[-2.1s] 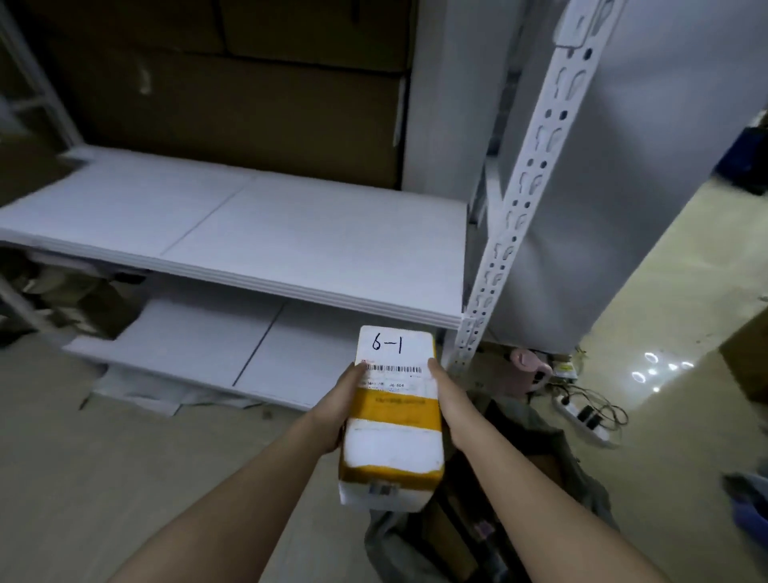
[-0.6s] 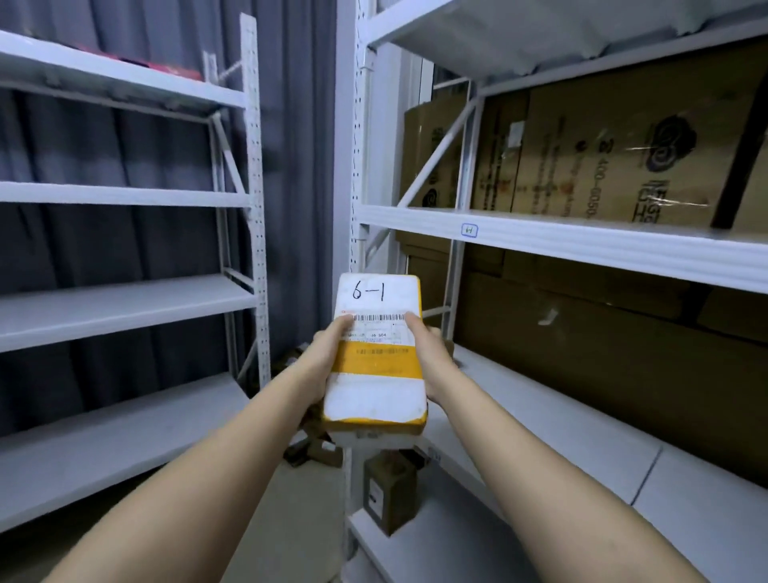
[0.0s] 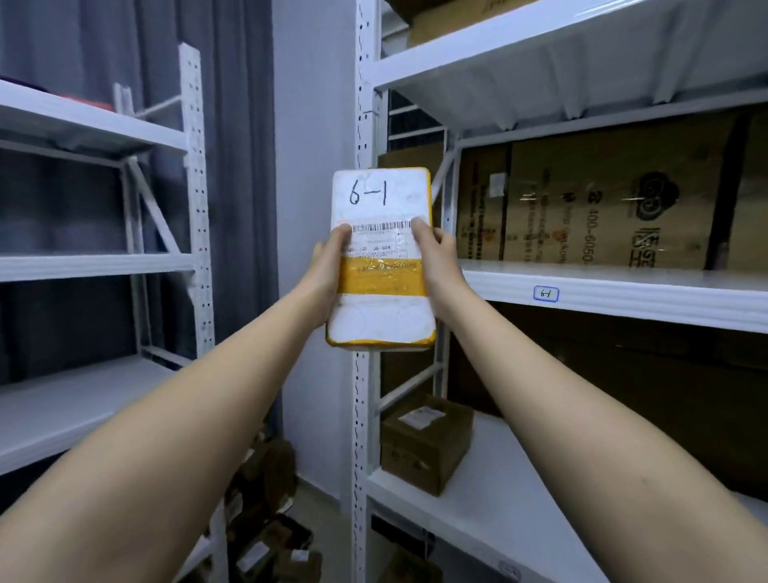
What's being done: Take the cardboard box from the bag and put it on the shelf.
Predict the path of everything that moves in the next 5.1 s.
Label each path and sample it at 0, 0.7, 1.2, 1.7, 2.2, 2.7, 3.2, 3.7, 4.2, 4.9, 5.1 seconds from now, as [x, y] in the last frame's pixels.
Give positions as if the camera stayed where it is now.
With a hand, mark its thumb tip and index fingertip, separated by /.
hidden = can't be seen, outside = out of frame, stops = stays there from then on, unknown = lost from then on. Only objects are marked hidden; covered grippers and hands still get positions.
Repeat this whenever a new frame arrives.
white box with yellow tape: [382, 258] [385, 185] [388, 202] [383, 210] [385, 211] [391, 213] [388, 213] [387, 215] hidden hidden hidden
left hand: [348, 224]/[356, 240] [359, 174]/[367, 183] [371, 190]/[368, 195] [380, 210]/[362, 186] [403, 251]/[396, 214] [407, 248]/[410, 219] [403, 249]/[408, 233] [454, 277]/[460, 271] [690, 489]/[684, 484] outside outside
right hand: [410, 220]/[418, 233] [405, 157]/[426, 160] [410, 179]/[428, 180] [406, 192]/[426, 187] [405, 220]/[435, 215] [421, 225]/[442, 217] [429, 220]/[447, 214] [473, 253]/[473, 258] outside outside unknown

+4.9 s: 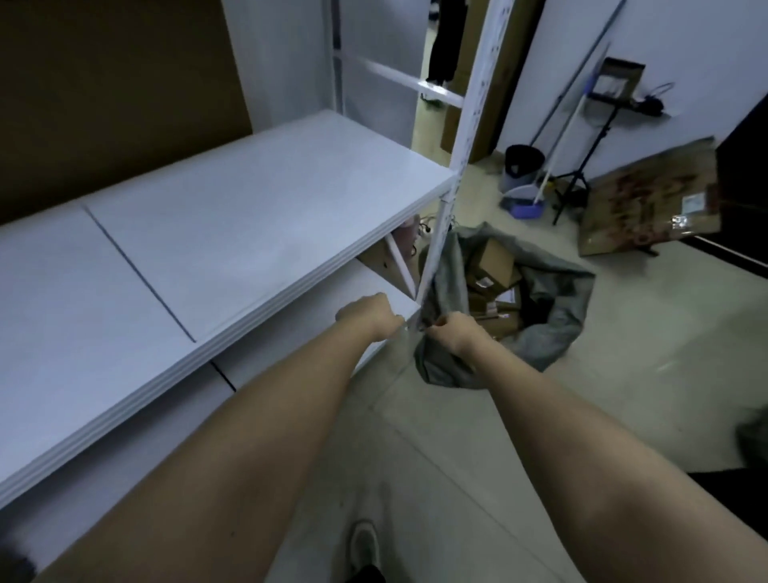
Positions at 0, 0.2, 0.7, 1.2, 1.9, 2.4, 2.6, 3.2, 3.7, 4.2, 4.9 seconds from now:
brown cardboard box with large shipping label: [491, 267] [491, 267] [491, 267] [491, 267] [492, 265] [499, 266] [511, 258] [513, 235] [512, 233] [495, 230] [422, 266]
left hand: [400, 313]/[380, 307] [433, 300]/[411, 291] [493, 273]/[469, 267] [504, 252]/[475, 254] [490, 267]/[461, 273] [506, 267]/[471, 270] [525, 266]/[479, 256] [500, 211]/[470, 241] [481, 219]/[460, 222] [489, 221]/[485, 243] [431, 290]/[415, 307]
right hand: [426, 326]/[432, 333] [454, 311]/[462, 320] [517, 285]/[519, 290] [513, 266]/[514, 265] [502, 271]/[514, 277] [517, 258]/[516, 276] [541, 234]/[528, 258] [528, 201]/[514, 220] [527, 205]/[516, 227] [520, 211]/[496, 222] [456, 228]/[411, 243]

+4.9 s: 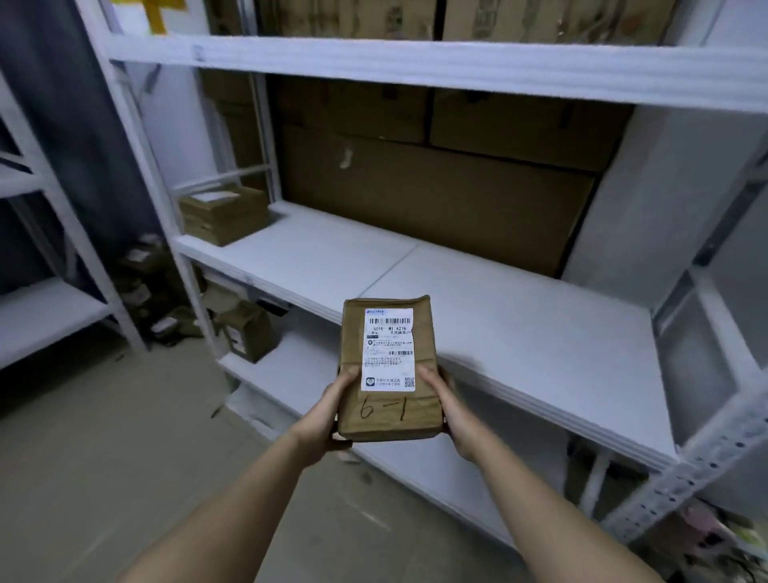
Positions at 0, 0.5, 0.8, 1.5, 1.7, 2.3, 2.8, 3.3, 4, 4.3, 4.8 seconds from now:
brown cardboard box with large shipping label: [389, 368] [164, 236] [121, 158] outside outside outside outside outside outside outside outside
left hand: [355, 368]/[364, 386] [133, 237]/[161, 261] [85, 156]/[117, 177] outside outside outside [120, 3]/outside [130, 7]/[133, 5] [142, 12]/[140, 7] [143, 14]/[138, 7] outside/[119, 2]
right hand: [417, 365]/[419, 362] [193, 229]/[221, 237] [157, 162]/[184, 165] outside outside outside outside outside outside [171, 0]/outside outside

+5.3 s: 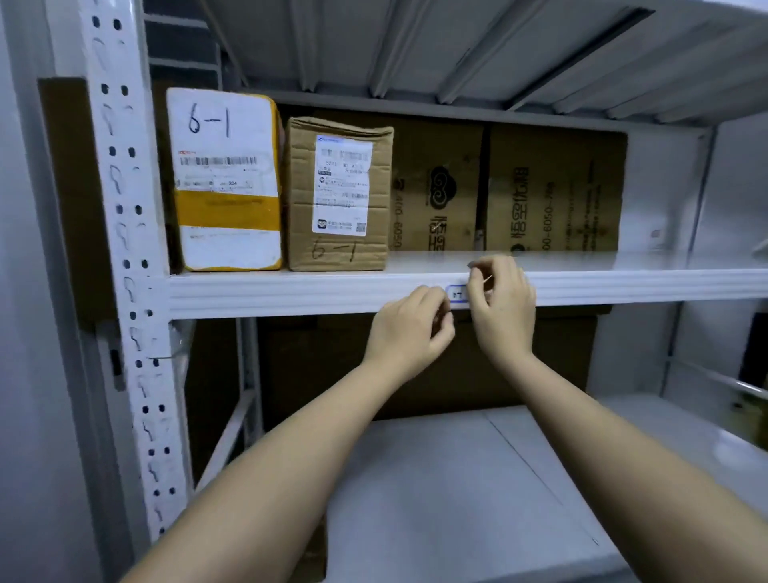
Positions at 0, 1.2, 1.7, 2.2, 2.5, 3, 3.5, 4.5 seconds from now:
left hand: [447, 314]/[441, 312] outside outside outside outside outside outside outside
right hand: [476, 271]/[471, 268] outside outside outside outside outside outside outside

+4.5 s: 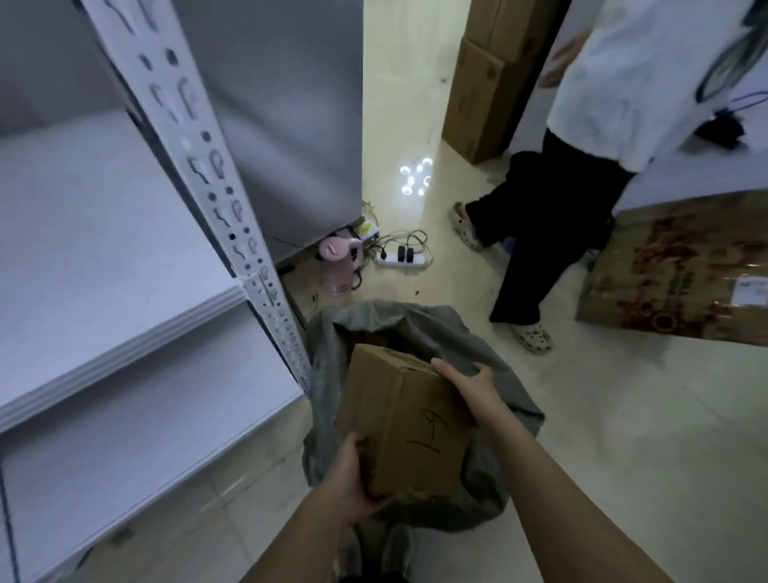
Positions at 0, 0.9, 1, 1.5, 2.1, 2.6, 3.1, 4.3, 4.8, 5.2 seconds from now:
wide brown cardboard box marked 6-1: [406, 422] [357, 435] [346, 436] [280, 472] outside hidden hidden hidden hidden hidden
left hand: [371, 430]/[387, 448] [280, 403]/[311, 423] [266, 403]/[300, 427] [206, 480]/[242, 490] outside unknown
right hand: [431, 358]/[473, 358] [377, 347]/[363, 352] [393, 370]/[366, 362] [280, 399]/[299, 421] outside unknown

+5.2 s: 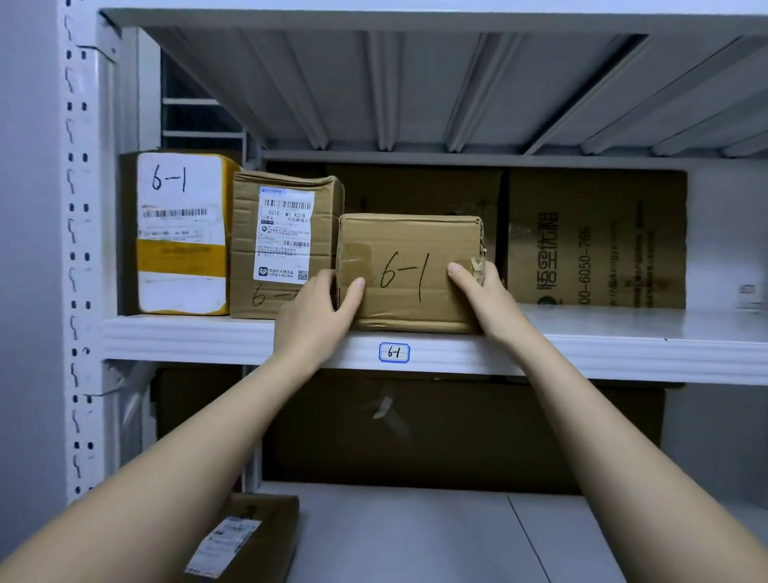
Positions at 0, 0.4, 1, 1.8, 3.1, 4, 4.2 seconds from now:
wide brown cardboard box marked 6-1: [410, 273] [402, 273] [397, 273] [397, 282] hidden hidden hidden
left hand: [358, 277]/[340, 285] [354, 282]/[335, 286] [347, 285]/[331, 290] [612, 434]/[608, 411] outside outside outside
right hand: [449, 263]/[461, 259] [440, 277]/[451, 276] [433, 280]/[454, 281] [662, 422]/[647, 413] outside outside outside

